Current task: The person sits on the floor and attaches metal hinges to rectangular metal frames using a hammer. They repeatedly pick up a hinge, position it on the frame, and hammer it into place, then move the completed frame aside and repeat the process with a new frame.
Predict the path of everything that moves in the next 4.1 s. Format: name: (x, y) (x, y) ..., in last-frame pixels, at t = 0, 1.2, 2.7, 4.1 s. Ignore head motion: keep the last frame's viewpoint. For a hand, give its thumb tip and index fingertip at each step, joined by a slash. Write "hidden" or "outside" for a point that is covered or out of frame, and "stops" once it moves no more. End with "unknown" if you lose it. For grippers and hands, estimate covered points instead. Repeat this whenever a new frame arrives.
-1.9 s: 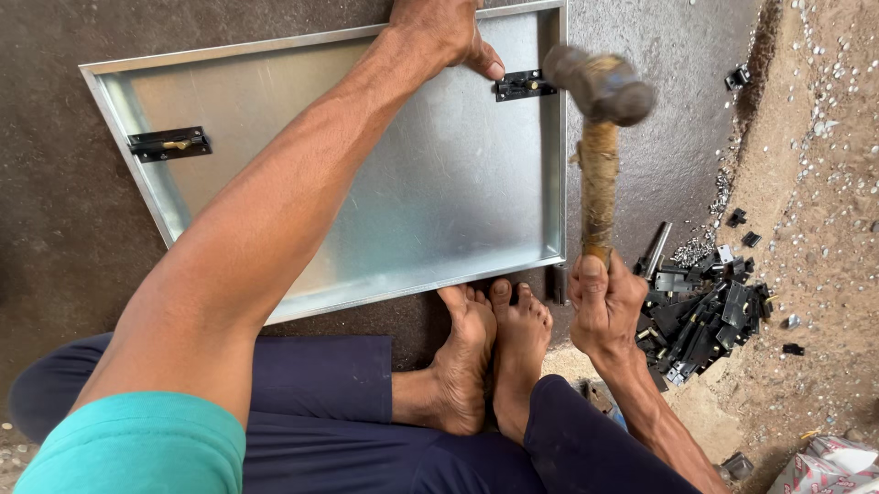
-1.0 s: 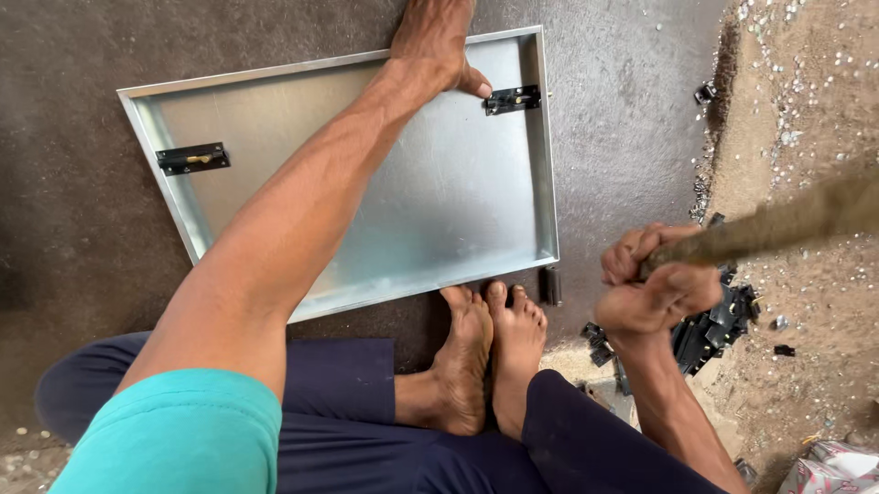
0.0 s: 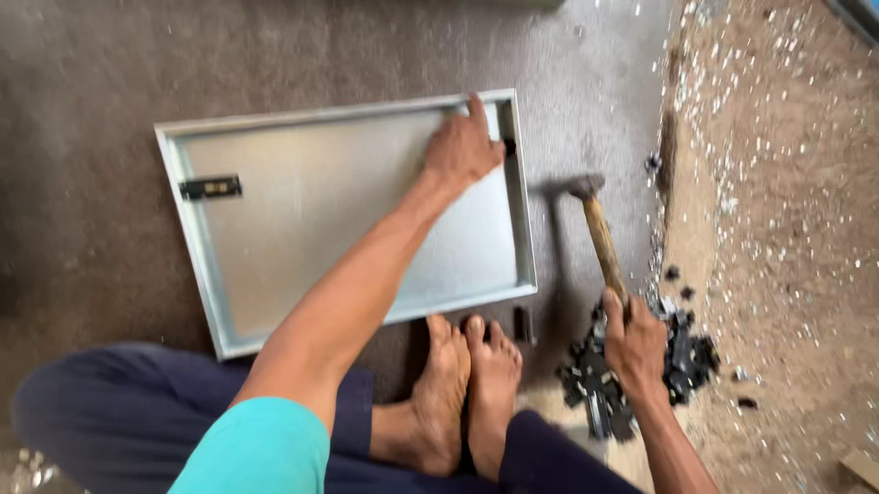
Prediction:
wooden-handled ball-peen hammer: (602, 240) (474, 194) stops
rectangular sheet-metal frame: (354, 220) outside hidden hidden
rectangular sheet-metal frame: hidden outside (211, 156) (254, 123)
left hand: (502, 145)/(468, 95) outside (370, 251)/(339, 245) (375, 183)/(374, 153)
right hand: (606, 291)/(613, 313) outside (553, 258)/(562, 235) (506, 217)/(504, 210)

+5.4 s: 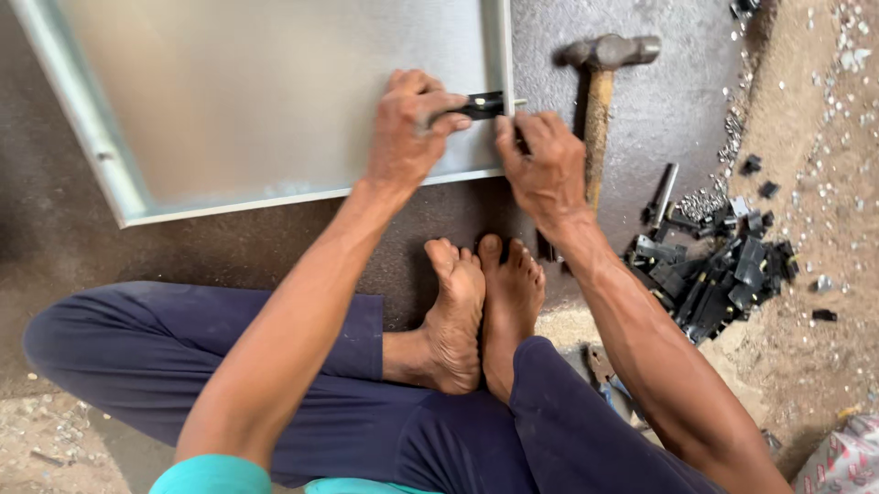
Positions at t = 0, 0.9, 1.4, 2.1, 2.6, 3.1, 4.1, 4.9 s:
wooden-handled ball-peen hammer: (597, 130) (577, 172) (555, 165) (772, 203) (622, 209) (562, 200) (614, 271) (712, 266)
rectangular sheet-metal frame: (275, 75) (250, 156) stops
black bolt hinge with brass pin: (481, 106) (499, 148) (486, 143) (491, 204) stops
long thin steel punch: (665, 195) (665, 195) (665, 195) (610, 214) (479, 90) (504, 145) (552, 249) (552, 249)
short thick steel cylinder: (548, 247) (548, 247) (548, 247) (548, 247) (548, 247) (548, 247) (506, 132) (494, 119)
small nail-like metal punch: (429, 121) (446, 120) (442, 123) (437, 122) (432, 121) (436, 130) (444, 150) (437, 137)
left hand: (474, 121)/(467, 103) (482, 128)/(472, 115) (480, 121)/(465, 115) (620, 188)/(610, 191) (480, 99)/(491, 80) (469, 100)/(496, 83) (486, 142)/(515, 121) (467, 121)/(493, 104)
right hand: (500, 119)/(513, 115) (592, 246)/(585, 263) (569, 226)/(566, 252) (717, 287)/(675, 302) (626, 268)/(607, 294) (586, 271)/(589, 279) (608, 309)/(607, 333) (594, 294)/(577, 299)

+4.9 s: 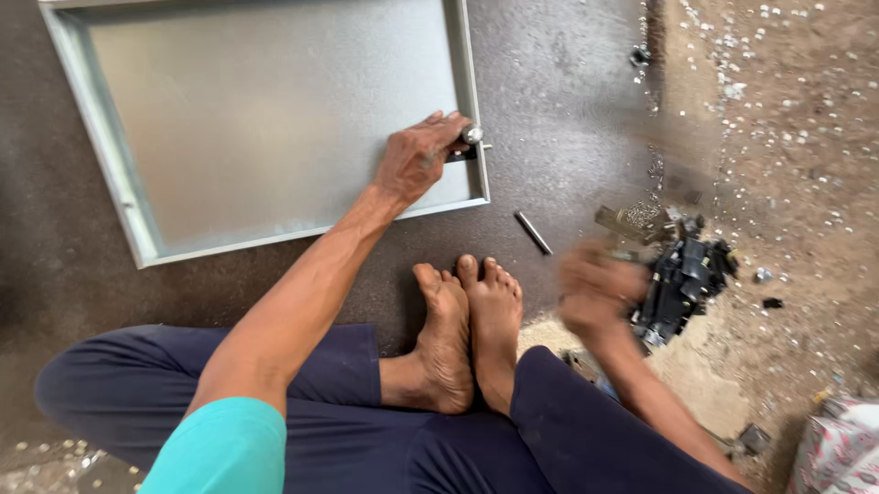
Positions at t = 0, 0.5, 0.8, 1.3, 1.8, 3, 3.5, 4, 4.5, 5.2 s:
wooden-handled ball-peen hammer: (646, 192) (530, 208) (582, 281) (599, 257) (599, 257) (500, 171) (515, 169) (511, 159) (514, 171) (572, 122)
rectangular sheet-metal frame: (275, 121) (275, 121) (275, 121) (275, 121) (298, 105) (305, 117) (281, 106) stops
black bolt hinge with brass pin: (463, 151) (463, 151) (463, 168) (466, 142) (476, 82) (452, 104) stops
short thick steel cylinder: (470, 137) (492, 177) (505, 201) stops
small nail-like metal punch: (426, 159) (416, 160) (410, 160) (399, 161) (371, 165) (420, 184) (426, 186) (410, 126) hidden hidden
left hand: (449, 144)/(467, 126) (459, 144)/(470, 128) (456, 201)/(448, 160) (436, 158)/(433, 139) (422, 166)/(391, 160) (430, 179)/(421, 172) (436, 179)/(429, 170) (432, 132)/(420, 124) (446, 103)/(422, 92) (445, 96)/(420, 85)
right hand: (575, 260)/(565, 272) (565, 261)/(555, 268) (588, 324)/(607, 336) (634, 189)/(637, 184) (507, 184)/(505, 173) (525, 237)/(526, 251) (536, 234)/(538, 260) (529, 228)/(530, 249) (526, 231)/(524, 247) (573, 218)/(557, 231)

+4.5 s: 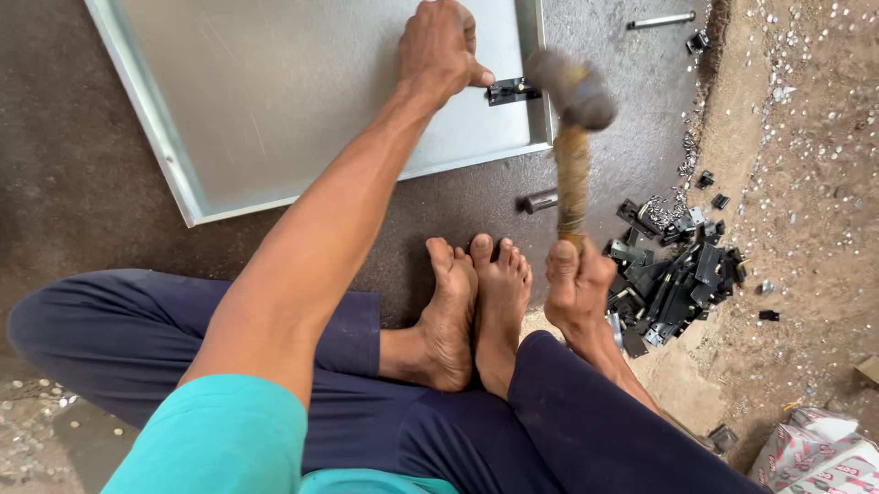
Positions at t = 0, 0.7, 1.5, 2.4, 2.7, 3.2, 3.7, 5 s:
wooden-handled ball-peen hammer: (573, 178) (660, 137) (610, 182) (601, 131) (594, 114) (580, 238) (594, 109) hidden
rectangular sheet-metal frame: (330, 75) (330, 75) (330, 75) (337, 8) outside (292, 7) outside outside
black bolt hinge with brass pin: (512, 91) (512, 91) (512, 91) (512, 91) (512, 91) (480, 118) (482, 110) hidden
left hand: (488, 78)/(463, 62) (488, 70)/(464, 54) (502, 76)/(462, 30) (474, 132)/(429, 144) (481, 131)/(425, 146) (481, 115)/(440, 126) (434, 176)/(385, 150) outside
right hand: (562, 240)/(553, 253) (624, 238)/(598, 246) (616, 238)/(641, 228) (673, 168)/(670, 146) (669, 146)/(655, 159) (609, 300)/(626, 278) (613, 185)/(637, 128) (539, 171)/(570, 146)

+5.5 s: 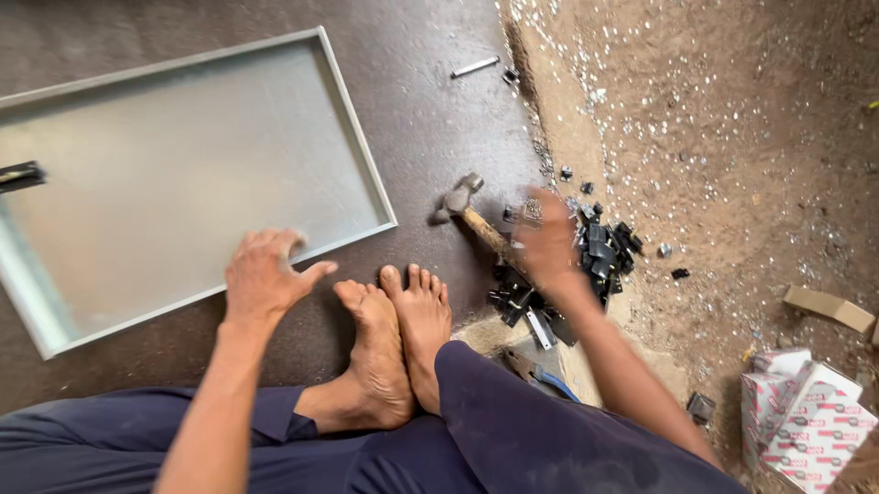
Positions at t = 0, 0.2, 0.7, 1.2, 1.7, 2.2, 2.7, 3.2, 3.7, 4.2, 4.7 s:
wooden-handled ball-peen hammer: (494, 240) (494, 240) (494, 240) (494, 240) (494, 240) (494, 240) (506, 234) (518, 228) (444, 139) (432, 134) (513, 229)
rectangular sheet-metal frame: (179, 189) (175, 206) (205, 193) (205, 193) (205, 193) (205, 193) (219, 176) (211, 165) stops
black bolt hinge with brass pin: (19, 177) (26, 173) (42, 163) (57, 155) stops
black bolt hinge with brass pin: hidden hidden (570, 204) (318, 110) (310, 63) (292, 44) (303, 47) (326, 60) (335, 68) (332, 73) (334, 63)
long thin steel punch: (475, 66) (475, 66) (475, 66) (475, 66) (475, 66) (475, 66) (475, 66) (475, 66) (475, 66) (475, 66) (413, 50)
small nail-like metal punch: hidden (281, 278) (287, 220) (293, 161) (299, 103) (293, 106) (313, 112) (316, 115) (333, 110) (336, 119) (338, 117)
left hand: (333, 263)/(304, 251) (314, 287)/(282, 287) (538, 223)/(524, 205) (326, 146)/(314, 119) (327, 107)/(323, 82) (330, 101)/(319, 85) (342, 98)/(332, 83) (354, 99)/(347, 90) (359, 104)/(355, 100) (355, 110)/(354, 104) (501, 43)/(505, 24)
right hand: (518, 219)/(523, 190) (559, 211)/(561, 196) (565, 212)/(567, 202) (576, 167)/(579, 155) (552, 124)/(550, 122) (368, 71)/(368, 58) (363, 96)/(376, 93) (517, 251)/(543, 233) (459, 181)/(466, 202) (452, 171)/(468, 200) (520, 272)/(523, 296)

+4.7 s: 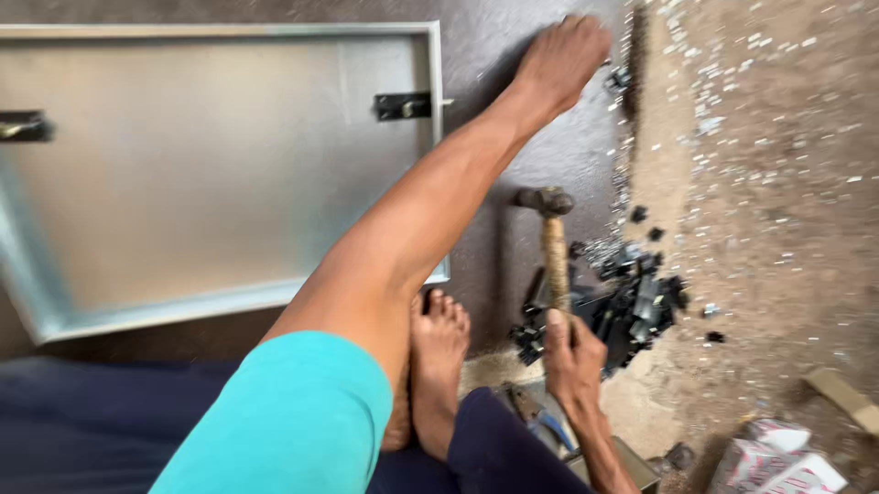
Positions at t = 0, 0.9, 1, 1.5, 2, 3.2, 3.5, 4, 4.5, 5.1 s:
wooden-handled ball-peen hammer: (555, 263) (739, 210) (509, 141) (614, 159) (646, 239) (551, 219) (793, 188) (808, 222) (531, 268) (559, 292)
long thin steel punch: (558, 52) (457, 79) (454, 79) (494, 123) (558, 358) stops
short thick steel cylinder: hidden (568, 286) (567, 285) (564, 282) (562, 280) (466, 53) (475, 66) (468, 69) (449, 184) (449, 184)
small nail-like metal punch: (398, 109) (405, 107) (405, 107) hidden hidden (413, 81) (429, 91) (424, 96) hidden hidden
left hand: (592, 58)/(605, 37) (439, 82)/(454, 63) (438, 79)/(454, 63) (438, 129)/(457, 101) (513, 264)/(556, 252) (455, 62)/(467, 37) (458, 58)/(478, 40) (452, 67)/(467, 44) (397, 124)/(386, 88) (388, 151)/(380, 120)
right hand: (560, 315)/(552, 334) (652, 238)/(608, 243) (558, 213)/(559, 242) (619, 228)/(600, 257) (620, 291)/(618, 301) (569, 276)/(568, 300) (702, 240)/(649, 249) (631, 199)/(605, 223) (563, 296)/(569, 304) (608, 241)/(612, 237)

